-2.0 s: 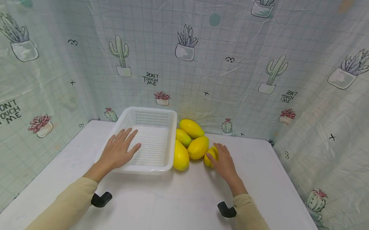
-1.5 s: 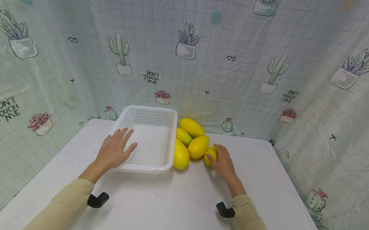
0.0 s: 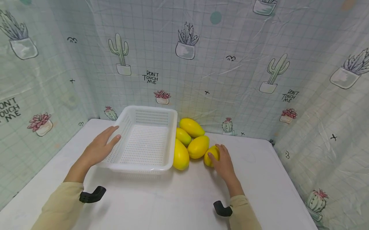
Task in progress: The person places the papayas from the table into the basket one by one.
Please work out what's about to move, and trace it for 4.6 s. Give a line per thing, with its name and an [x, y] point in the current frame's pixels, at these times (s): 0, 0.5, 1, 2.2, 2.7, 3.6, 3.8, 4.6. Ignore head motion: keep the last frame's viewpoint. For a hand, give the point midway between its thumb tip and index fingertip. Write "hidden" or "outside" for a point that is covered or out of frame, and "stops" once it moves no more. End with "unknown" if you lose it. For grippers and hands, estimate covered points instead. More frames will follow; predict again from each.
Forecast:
left hand: [117, 131] [109, 129] [104, 131] [105, 135] stops

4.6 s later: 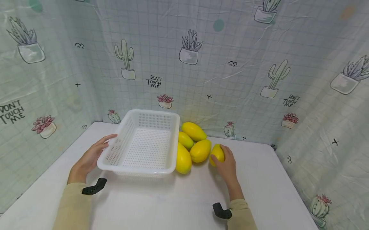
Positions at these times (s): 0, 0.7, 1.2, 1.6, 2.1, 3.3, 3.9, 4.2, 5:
small yellow papaya: [217, 155] [215, 153] [213, 153] [212, 152] [209, 151] [199, 149] [193, 147] [187, 146] [182, 145]

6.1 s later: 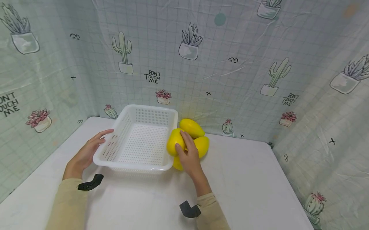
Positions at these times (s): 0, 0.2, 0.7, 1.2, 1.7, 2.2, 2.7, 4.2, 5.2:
small yellow papaya: [176, 142] [175, 142] [174, 142] [172, 143] [171, 143] [139, 146] stops
right hand: [177, 138] [176, 138] [174, 138] [173, 138] [172, 138] [170, 141] [173, 140] [180, 143] [178, 150]

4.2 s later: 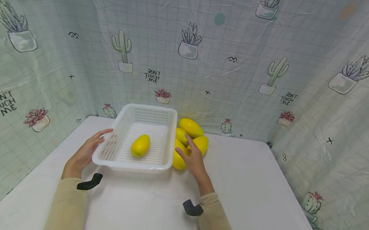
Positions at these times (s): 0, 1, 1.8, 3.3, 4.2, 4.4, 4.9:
large yellow papaya: [179, 155] [179, 155] [179, 154] [179, 154] [181, 152] [182, 150] [184, 145]
right hand: [179, 141] [178, 148] [175, 153] [176, 153] [178, 151] [179, 149] [184, 145]

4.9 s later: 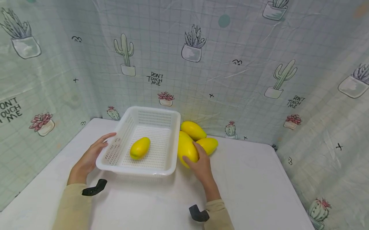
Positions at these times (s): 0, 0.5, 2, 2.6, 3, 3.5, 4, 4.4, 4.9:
large yellow papaya: [187, 149] [192, 146] [183, 145] [184, 145] [183, 145] [179, 143] [177, 143] [174, 143] [169, 145]
right hand: [187, 149] [193, 144] [184, 144] [184, 144] [183, 144] [180, 143] [178, 143] [175, 144] [170, 146]

